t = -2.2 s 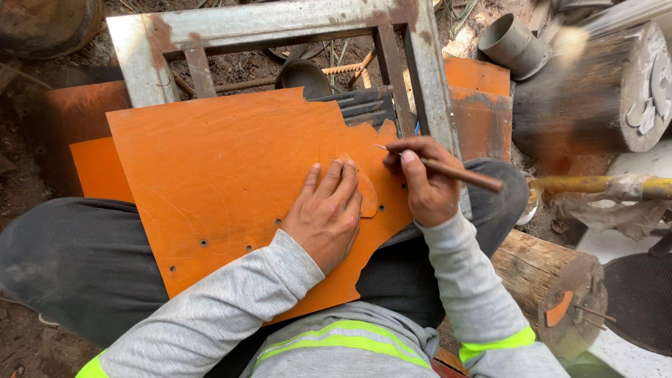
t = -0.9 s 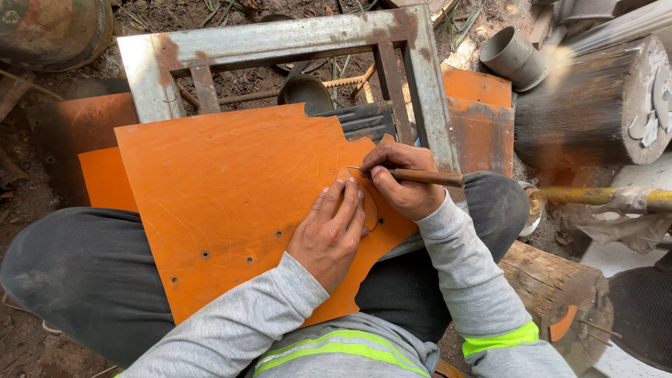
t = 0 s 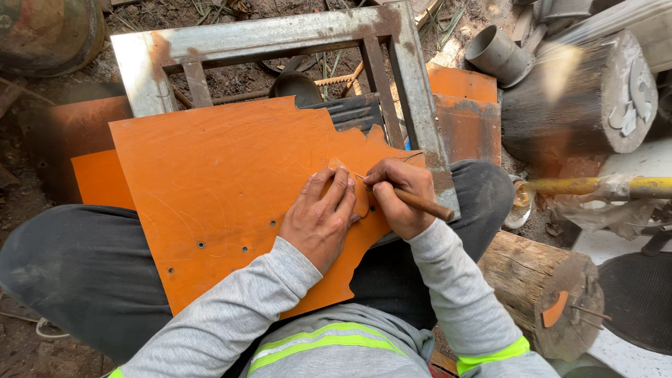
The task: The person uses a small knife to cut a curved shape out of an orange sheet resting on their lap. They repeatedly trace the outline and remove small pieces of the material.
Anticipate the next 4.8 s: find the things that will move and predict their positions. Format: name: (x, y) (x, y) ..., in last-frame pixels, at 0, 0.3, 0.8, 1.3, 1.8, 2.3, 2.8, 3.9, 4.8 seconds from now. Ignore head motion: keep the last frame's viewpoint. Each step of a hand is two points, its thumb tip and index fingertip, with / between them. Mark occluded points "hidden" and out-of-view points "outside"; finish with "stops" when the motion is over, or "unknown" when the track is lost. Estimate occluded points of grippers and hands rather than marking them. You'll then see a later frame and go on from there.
wooden-handled pointed scribing knife: (412, 200) (417, 237) (406, 275) (398, 255) (416, 255) (450, 189) (333, 106) (345, 107) (406, 210)
small curved orange template piece: (356, 189) (355, 188) (356, 189) (355, 186) (355, 186) (341, 173) hidden hidden (346, 182)
left hand: (356, 218)/(349, 180) (357, 217)/(349, 180) (357, 218)/(348, 181) (344, 207)/(345, 178) (335, 204)/(346, 175) (356, 211)/(345, 183) (358, 214)/(347, 189) (359, 211)/(348, 192) (350, 206)/(324, 138)
right hand: (382, 182)/(371, 182) (391, 209)/(381, 206) (383, 239)/(375, 236) (367, 233)/(359, 229) (386, 231)/(380, 228) (401, 178)/(399, 174) (322, 144)/(324, 139) (327, 140)/(331, 136) (371, 190)/(367, 181)

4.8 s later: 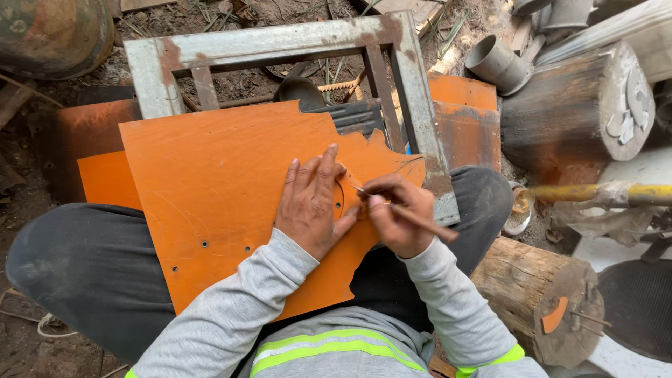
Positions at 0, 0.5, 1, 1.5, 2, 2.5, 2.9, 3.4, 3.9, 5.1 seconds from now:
wooden-handled pointed scribing knife: (410, 215) (371, 229) (369, 227) (369, 223) (411, 198) (373, 172) (361, 174) (360, 190) (425, 253) (431, 205)
small curved orange template piece: (351, 187) (343, 179) (343, 180) (345, 181) (353, 194) (346, 182) (349, 185) (353, 188) (356, 192) (424, 173)
left hand: (354, 211)/(331, 144) (343, 210)/(327, 149) (347, 215)/(329, 153) (347, 218)/(331, 156) (348, 215)/(332, 157) (345, 221)/(333, 159) (343, 223)/(333, 162) (347, 225)/(332, 161) (343, 206)/(350, 186) (167, 191)/(134, 164)
right hand: (375, 195)/(371, 186) (345, 204)/(342, 194) (346, 205)/(346, 195) (347, 215)/(351, 209) (370, 200)/(369, 197) (350, 198)/(351, 200) (347, 197)/(348, 193) (347, 185)/(340, 176) (390, 233)/(382, 225) (420, 175)/(421, 155)

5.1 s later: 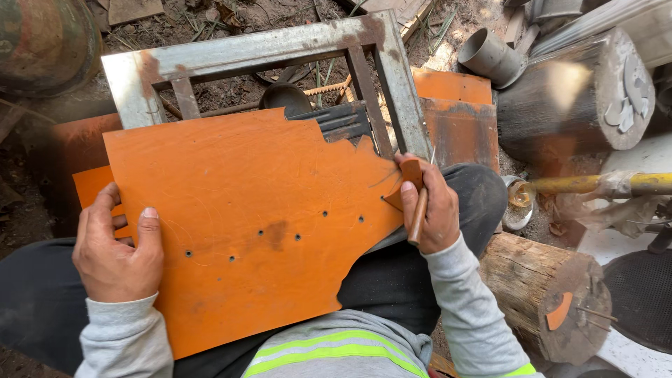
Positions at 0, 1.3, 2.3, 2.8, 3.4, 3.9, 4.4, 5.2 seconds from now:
wooden-handled pointed scribing knife: (420, 210) (397, 226) (385, 229) stops
small curved orange template piece: (411, 176) (369, 190) (360, 185) stops
left hand: (150, 210)/(114, 186) (74, 150)/(60, 131) (321, 190)/(335, 174) (311, 184)/(325, 173) (316, 191)/(329, 180) (309, 184)/(325, 174) (314, 190)/(328, 180) (290, 173)/(305, 162)
right hand: (407, 179)/(407, 158) (406, 218)/(377, 201) (366, 228)/(369, 204) (366, 230)/(368, 206) stops

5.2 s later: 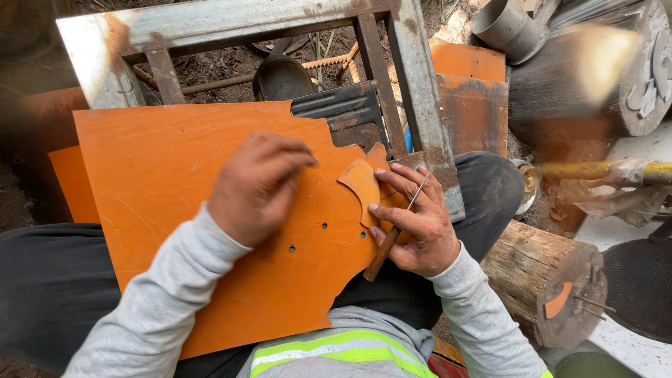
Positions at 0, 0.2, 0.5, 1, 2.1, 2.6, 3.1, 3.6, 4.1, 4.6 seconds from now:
wooden-handled pointed scribing knife: (390, 238) (390, 238) (389, 239) (387, 239) (450, 166) (434, 156) (431, 155) (426, 179) (430, 234) (420, 282)
left hand: (289, 173)/(306, 160) (318, 202)/(337, 179) (315, 204)/(336, 179) (342, 214)/(360, 185) (365, 221)/(364, 199) stops
right hand: (372, 232)/(371, 211) (375, 232)/(371, 211) (375, 234)/(370, 213) (372, 233)/(370, 212) (405, 157)/(397, 153) (393, 155)/(382, 153) (390, 157)/(378, 155) (392, 165)/(381, 164) (401, 206)/(391, 200) (399, 247)/(390, 240)

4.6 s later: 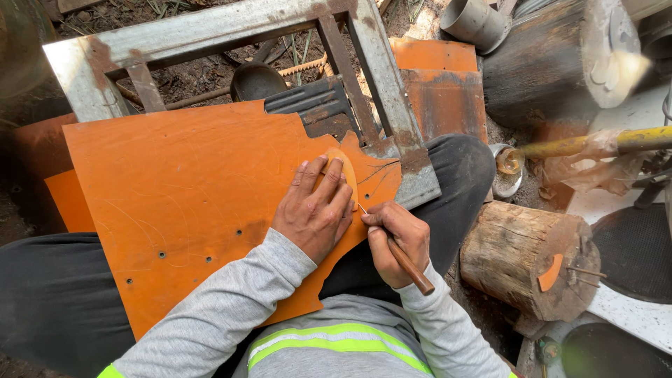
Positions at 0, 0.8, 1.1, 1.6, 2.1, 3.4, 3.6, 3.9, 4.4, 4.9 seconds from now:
wooden-handled pointed scribing knife: (402, 257) (410, 268) (393, 261) (401, 261) (445, 194) (340, 114) (362, 105) (418, 85) (386, 221) (366, 224)
small curved orange template piece: (346, 175) (348, 178) (348, 176) (348, 177) (338, 164) (329, 169) (337, 166) (340, 165) (344, 174) (340, 166)
left hand: (348, 202)/(341, 184) (343, 196)/(340, 179) (345, 199)/(338, 180) (346, 201)/(339, 179) (351, 202)/(343, 170) (363, 211)/(354, 191) (364, 206)/(353, 180) (360, 204)/(350, 177) (352, 208)/(310, 136) (342, 211)/(322, 148)
right hand: (379, 226)/(370, 221) (383, 236)/(374, 233) (364, 231)/(357, 227) (373, 234)/(366, 228) (403, 178)/(396, 175) (321, 149)/(323, 149) (335, 134)/(337, 137) (380, 111)/(377, 115) (352, 202)/(350, 192) (339, 205)/(330, 190)

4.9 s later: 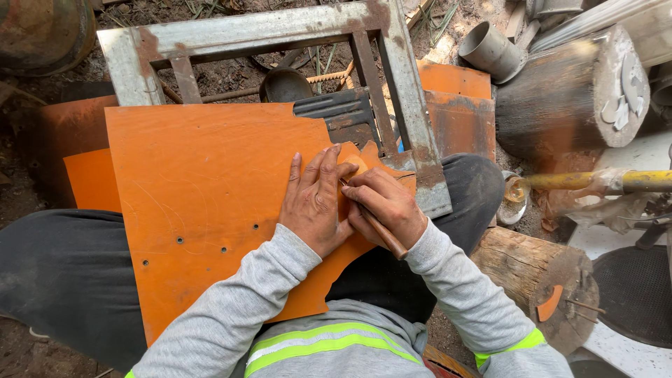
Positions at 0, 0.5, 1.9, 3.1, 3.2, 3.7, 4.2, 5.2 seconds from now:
large orange sheet with holes and jagged edge: (240, 206) (240, 206) (240, 206) (240, 206) (240, 206) (240, 206) (240, 206) (267, 205)
wooden-handled pointed scribing knife: (378, 226) (381, 218) (384, 220) (371, 248) (377, 240) (492, 208) (404, 234) (419, 232)
small curved orange template piece: (357, 168) (356, 164) (357, 165) (359, 179) (360, 181) (361, 182) (362, 178) (401, 197)
left hand: (353, 213)/(342, 149) (357, 215)/(346, 156) (354, 216)/(340, 151) (357, 217)/(344, 160) (359, 216)/(344, 159) (363, 219)/(344, 161) (347, 179)/(346, 148) (181, 262)/(149, 231)
right hand: (353, 206)/(347, 189) (355, 196)/(351, 186) (358, 200)/(354, 189) (349, 226)/(358, 227) (350, 223)/(364, 225) (450, 183)/(442, 185) (377, 202)/(384, 201) (409, 198)/(412, 194)

